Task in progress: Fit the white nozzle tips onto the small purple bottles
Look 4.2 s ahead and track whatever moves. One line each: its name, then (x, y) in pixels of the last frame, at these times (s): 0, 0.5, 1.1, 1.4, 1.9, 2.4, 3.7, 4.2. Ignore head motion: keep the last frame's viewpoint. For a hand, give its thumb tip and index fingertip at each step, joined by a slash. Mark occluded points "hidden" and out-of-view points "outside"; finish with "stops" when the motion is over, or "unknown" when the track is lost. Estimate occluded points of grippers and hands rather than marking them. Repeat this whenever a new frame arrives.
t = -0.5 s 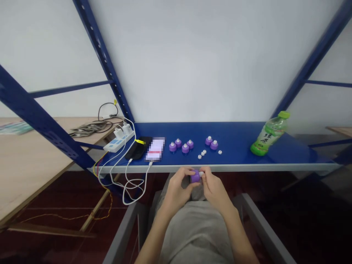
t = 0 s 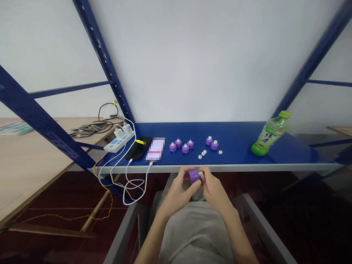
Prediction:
small purple bottle: (194, 176) (193, 174) (195, 175) (195, 176) (194, 175) (197, 165) (203, 144) (203, 144)
small purple bottle: (185, 149) (185, 149) (185, 149) (185, 149) (185, 149) (185, 149) (187, 167) (192, 175)
white nozzle tip: (200, 174) (199, 175) (201, 174) (202, 172) (202, 168) (203, 164) (203, 140) (203, 140)
white nozzle tip: (203, 154) (203, 154) (203, 154) (203, 154) (203, 154) (203, 154) (204, 165) (206, 172)
left hand: (198, 180)/(196, 170) (195, 176)/(194, 172) (197, 180)/(197, 171) (195, 176)/(195, 173) (192, 179)/(199, 169) (191, 177)/(190, 168) (193, 170)/(189, 161) (196, 181)/(190, 170)
right hand: (202, 175)/(197, 175) (202, 176)/(195, 176) (203, 174)/(198, 176) (203, 176)/(199, 179) (202, 175)/(196, 175) (205, 166)/(200, 163) (206, 163)/(205, 164) (207, 175)/(204, 170)

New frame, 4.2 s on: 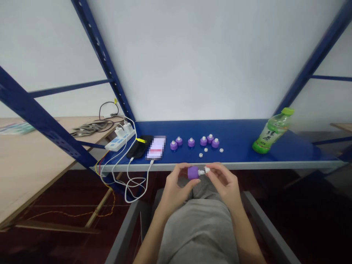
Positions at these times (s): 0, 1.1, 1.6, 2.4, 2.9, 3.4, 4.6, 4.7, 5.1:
small purple bottle: (193, 173) (196, 176) (193, 174) (196, 172) (196, 171) (197, 173) (199, 173) stops
left hand: (197, 179)/(191, 168) (200, 183)/(194, 171) (198, 179)/(192, 170) (197, 176)/(194, 165) (195, 175)/(194, 166) (195, 176)/(200, 167) (199, 178)/(197, 168) (200, 179)/(197, 169) (199, 180)/(199, 172)
right hand: (208, 173)/(205, 168) (210, 172)/(209, 187) (204, 176)/(200, 175) (206, 172)/(200, 173) (206, 172)/(200, 168) (206, 172)/(200, 169) (208, 172)/(201, 172) stops

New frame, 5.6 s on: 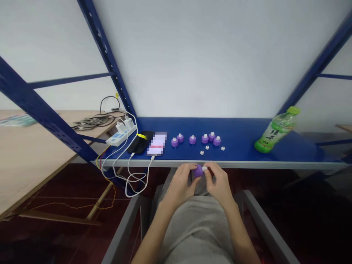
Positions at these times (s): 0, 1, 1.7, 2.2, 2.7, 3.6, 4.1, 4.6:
small purple bottle: (198, 171) (193, 143) stops
small purple bottle: (175, 142) (175, 140) (192, 167) (196, 169) (196, 169) (200, 171) (194, 168) (202, 174)
white nozzle tip: (205, 169) (193, 139) stops
white nozzle tip: (223, 148) (223, 149) (207, 166) (205, 168) (205, 168) (207, 169) (202, 168) (208, 171)
left hand: (197, 177)/(199, 168) (183, 145)/(180, 138) (196, 171)/(194, 160) (200, 175)/(194, 164) (200, 174)/(195, 164) (201, 176)/(200, 169) (195, 169)/(195, 164) (200, 178)/(203, 171)
right hand: (206, 168)/(203, 171) (222, 147)/(223, 150) (207, 168)/(206, 166) (206, 169)/(204, 166) (206, 169)/(205, 165) (208, 168)/(203, 170) (204, 171)/(198, 167) (210, 171)/(203, 172)

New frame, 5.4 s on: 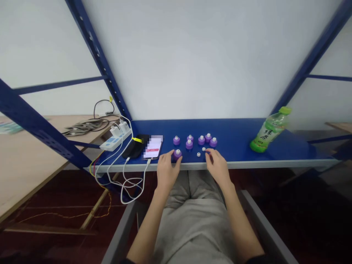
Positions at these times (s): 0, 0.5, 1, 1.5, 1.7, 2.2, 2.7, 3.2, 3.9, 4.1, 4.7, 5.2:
small purple bottle: (177, 155) (175, 152) (174, 149) (172, 146) stops
small purple bottle: (177, 141) (177, 141) (180, 137) (185, 172) (185, 171) (187, 169) (195, 172) (194, 173) (197, 174) (193, 175) (193, 173) (197, 171)
white nozzle tip: (178, 152) (176, 149) (174, 145) (171, 142) stops
white nozzle tip: (203, 149) (205, 148) (209, 144) (200, 167) (208, 166) (196, 170) (204, 171) (204, 171) (206, 173) (201, 175) (201, 173) (205, 170)
left hand: (180, 158)/(175, 151) (177, 145)/(169, 135) (183, 139)/(181, 133) (194, 178)/(185, 168) (190, 174)/(184, 166) (190, 172)/(187, 162) (197, 177)/(195, 166) (197, 178)/(195, 167) (199, 181)/(196, 168) (192, 172)/(192, 168) (193, 170)/(193, 168) (198, 179)/(195, 163)
right hand: (207, 154)/(204, 152) (205, 147)/(204, 148) (209, 144)/(208, 145) (202, 169)/(199, 166) (211, 166)/(208, 163) (198, 171)/(195, 168) (220, 167)/(210, 191) (207, 170)/(205, 180) (209, 172)/(202, 173) (205, 176)/(202, 176) (203, 174)/(199, 173) (206, 171)/(204, 169)

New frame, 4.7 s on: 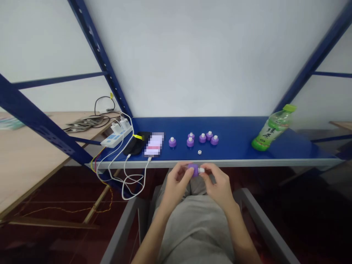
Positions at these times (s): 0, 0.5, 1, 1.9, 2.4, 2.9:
left hand: (193, 168)/(193, 166) (198, 177)/(196, 160) (195, 174)/(193, 164) (192, 175)/(200, 170) (195, 172)/(192, 164) (193, 174)/(196, 171)

